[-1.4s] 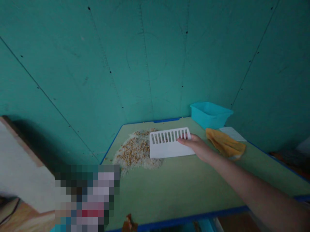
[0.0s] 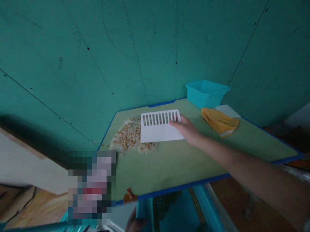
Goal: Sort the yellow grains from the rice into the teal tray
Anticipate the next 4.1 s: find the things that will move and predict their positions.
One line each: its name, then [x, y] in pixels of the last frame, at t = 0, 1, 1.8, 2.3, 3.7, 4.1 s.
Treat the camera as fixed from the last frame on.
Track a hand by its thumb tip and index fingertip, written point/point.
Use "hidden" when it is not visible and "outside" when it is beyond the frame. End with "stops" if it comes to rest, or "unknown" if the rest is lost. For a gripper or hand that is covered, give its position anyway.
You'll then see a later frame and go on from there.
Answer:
white slotted plastic scraper: [161, 126] [156, 137] [162, 119] [156, 142] [155, 150] [154, 152]
teal tray with yellow grains: [177, 211] [177, 217] [173, 219] [174, 224] [174, 222] hidden
pile of rice and yellow grains: [133, 136] [131, 137] [131, 143] [124, 143] [130, 140] [130, 140]
left hand: [145, 217]/[142, 209] [146, 221]/[142, 208] [142, 224]/[139, 214] [142, 226]/[139, 211] [149, 222]/[147, 204] unknown
right hand: [170, 123]/[170, 120] [165, 130]/[163, 126] [175, 120]/[171, 107] [167, 137]/[163, 127] [166, 144]/[161, 132] [166, 145]/[160, 133]

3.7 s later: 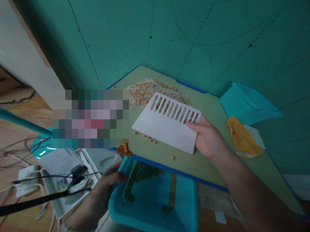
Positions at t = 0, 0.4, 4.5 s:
white slotted plastic scraper: [168, 122] [167, 123] [171, 145]
right hand: [186, 123]/[187, 109] [186, 124]/[186, 109] [186, 133]/[194, 135]

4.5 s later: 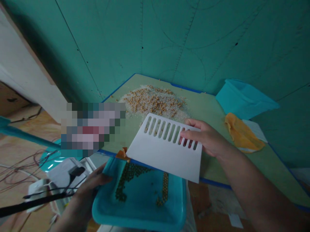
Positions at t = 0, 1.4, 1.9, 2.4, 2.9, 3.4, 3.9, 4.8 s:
white slotted plastic scraper: [167, 146] [173, 116] [171, 113] [167, 117] [167, 121] [166, 123] [164, 125] [164, 128]
pile of rice and yellow grains: [153, 102] [153, 102] [144, 101] [145, 101] [154, 100] stops
right hand: [180, 134]/[188, 135] [190, 110]/[191, 106] [187, 106]/[186, 103] [185, 109]/[183, 105] [185, 112]/[183, 108] [184, 114]/[183, 110] [182, 115]/[181, 111] [182, 117]/[180, 114]

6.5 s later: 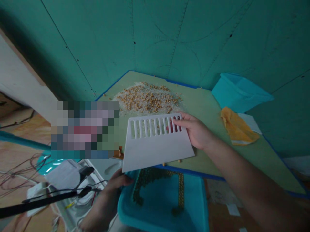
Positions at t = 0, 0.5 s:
right hand: [173, 122]/[171, 118] [179, 122]/[179, 116]

